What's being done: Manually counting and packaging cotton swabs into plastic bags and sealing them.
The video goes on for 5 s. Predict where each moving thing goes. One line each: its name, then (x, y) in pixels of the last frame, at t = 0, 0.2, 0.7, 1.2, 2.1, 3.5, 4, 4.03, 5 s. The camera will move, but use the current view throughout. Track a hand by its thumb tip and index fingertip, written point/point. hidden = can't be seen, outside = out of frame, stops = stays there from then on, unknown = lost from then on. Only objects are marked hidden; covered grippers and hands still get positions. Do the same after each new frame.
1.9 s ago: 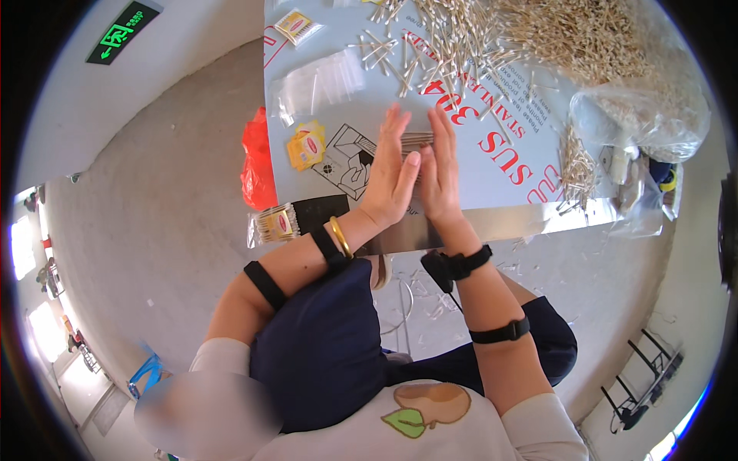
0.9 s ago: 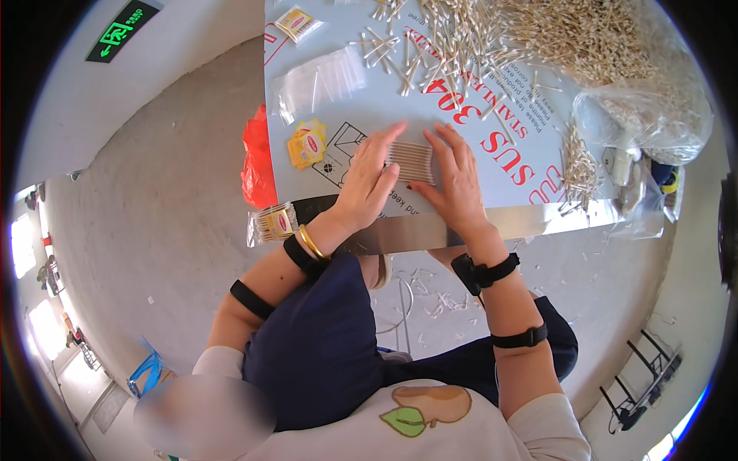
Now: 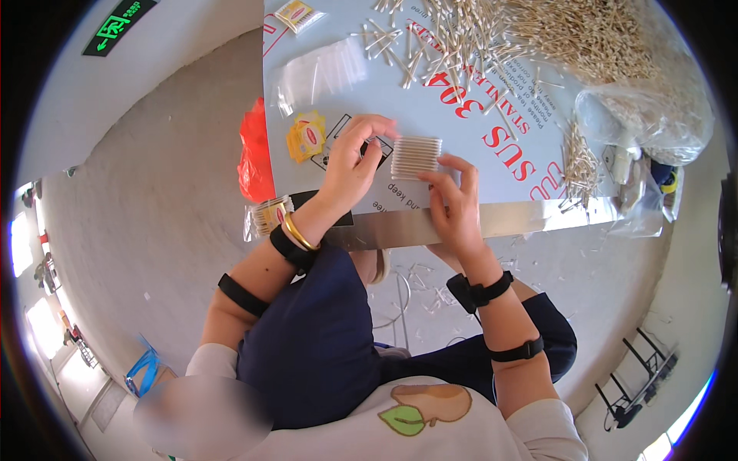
row of cotton swabs: (416, 158) (415, 158) (415, 157) (414, 158) (415, 158) (416, 157) (415, 156) (413, 156) (348, 179)
left hand: (376, 144)/(392, 130) (371, 162)/(391, 159) (375, 175)/(397, 170) (375, 173)/(396, 161) (374, 172)/(402, 157) (288, 173)/(298, 146) (275, 185)/(283, 158) (273, 185)/(281, 159) (261, 205)/(256, 188)
right hand: (436, 190)/(423, 170) (430, 193)/(420, 176) (429, 191)/(421, 175) (431, 175)/(425, 161) (431, 167)/(424, 151) (403, 178)/(427, 127) (411, 172)/(420, 127) (410, 172)/(417, 127) (352, 200)/(344, 160)

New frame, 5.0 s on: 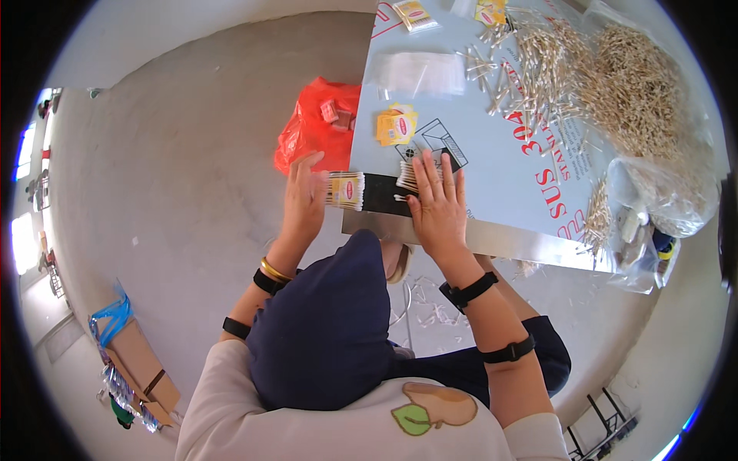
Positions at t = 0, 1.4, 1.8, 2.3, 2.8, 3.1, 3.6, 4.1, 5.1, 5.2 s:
row of cotton swabs: (416, 176) (399, 183) (398, 183) (398, 183) (387, 184) (379, 186) (373, 190) stops
small clear swab bag with yellow label: (340, 190) (310, 191) (310, 191) (310, 191) (346, 189) (346, 191) (350, 191) (346, 190) stops
left hand: (328, 174)/(326, 156) (376, 200)/(373, 189) (378, 193)/(375, 187) (376, 188)/(375, 185) (329, 166)/(329, 164) (332, 163)/(348, 178) (331, 165)/(351, 174) (343, 163)/(340, 174) (349, 170)/(343, 174) (349, 170)/(343, 174)

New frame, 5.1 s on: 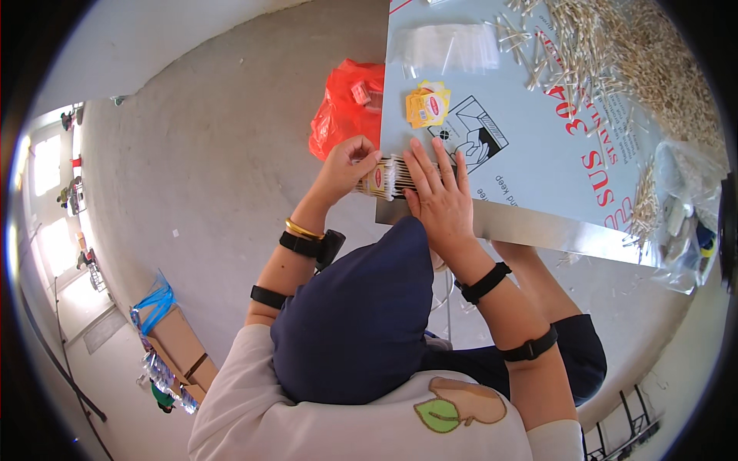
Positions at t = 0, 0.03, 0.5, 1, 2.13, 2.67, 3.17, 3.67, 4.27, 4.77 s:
left hand: (381, 155)/(374, 160) (381, 155)/(375, 160) (374, 150)/(377, 159) (368, 150)/(371, 154) (376, 172)/(374, 159) (367, 181)/(372, 155) (368, 175)/(370, 161) (374, 183)/(376, 158) (372, 182)/(376, 156) (375, 172)/(373, 159)

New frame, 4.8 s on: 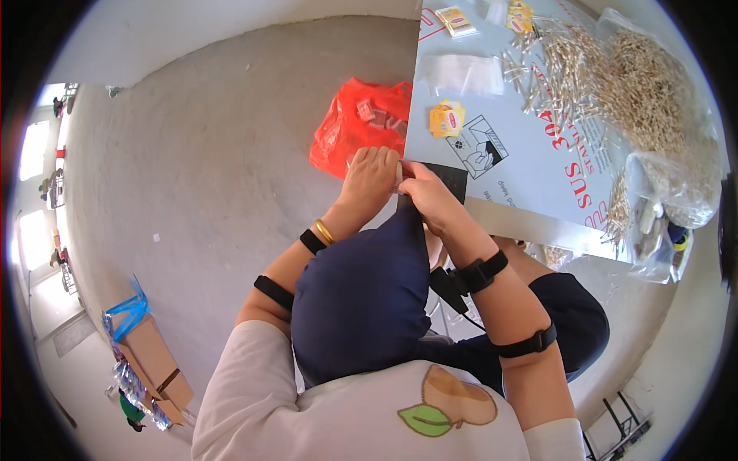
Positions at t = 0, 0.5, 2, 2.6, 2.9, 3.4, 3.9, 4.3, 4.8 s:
small clear swab bag with yellow label: (398, 176) hidden (520, 220) (486, 217) (496, 221) (523, 285) (520, 336) (524, 350) (533, 337)
left hand: (391, 176)/(392, 163) (384, 175)/(386, 163) (505, 216)/(505, 207) (478, 197)/(474, 195) (495, 196)/(489, 196) (515, 308)/(517, 264) (513, 351)/(518, 321) (517, 360)/(531, 326) (536, 352)/(549, 314)
right hand: (403, 183)/(400, 161) (399, 189)/(380, 179) (544, 216)/(539, 203) (509, 211)/(510, 208) (520, 216)/(525, 209) (546, 297)/(553, 287) (546, 345)/(552, 337) (559, 350)/(563, 339) (574, 329)/(565, 314)

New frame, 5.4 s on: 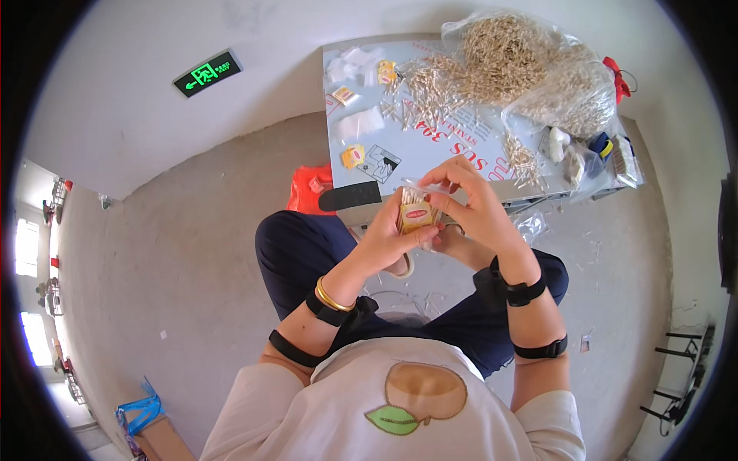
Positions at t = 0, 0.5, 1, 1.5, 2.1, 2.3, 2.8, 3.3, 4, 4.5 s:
small clear swab bag with yellow label: (416, 212) (410, 214) (404, 220) (405, 214) (411, 212) (410, 212) (414, 210) (408, 189) (414, 187) (408, 188)
left hand: (430, 221)/(428, 198) (419, 233)/(417, 209) (420, 241)/(412, 212) (423, 230)/(416, 202) (425, 220)/(422, 200) (420, 215)/(421, 196) (414, 214)/(427, 198) (413, 197)/(420, 184) (406, 174)/(407, 174) (403, 181)/(402, 182)
right hand: (434, 189)/(430, 182) (425, 210)/(426, 202) (418, 220)/(419, 212) (416, 204)/(418, 197) (419, 202)/(423, 197) (416, 203)/(422, 197) (417, 190)/(421, 185) (428, 185)/(426, 172) (425, 178)/(423, 174) (416, 183)/(415, 182)

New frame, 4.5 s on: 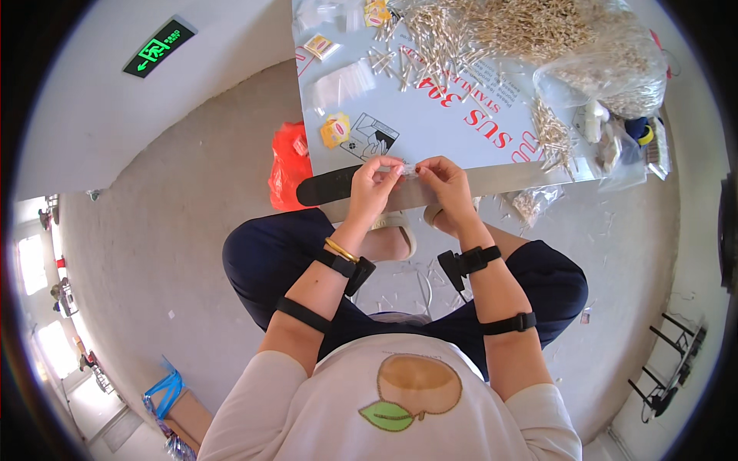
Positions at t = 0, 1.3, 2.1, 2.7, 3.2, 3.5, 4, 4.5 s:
small clear swab bag with yellow label: (408, 175) (411, 178) (419, 180) (422, 182) (468, 394) (469, 434) (478, 443) (460, 393)
left hand: (402, 168)/(401, 167) (403, 165)/(400, 171) (416, 175)/(406, 177) (412, 180)/(403, 181) (434, 403)/(421, 393) (474, 425)/(486, 418) (462, 409)/(501, 440) (452, 390)/(473, 377)
right hand: (419, 167)/(418, 165) (429, 164)/(425, 166) (429, 170)/(437, 171) (437, 178)/(439, 173) (503, 388)/(513, 376) (511, 450)/(526, 437) (504, 444)/outside (504, 404)/(517, 412)

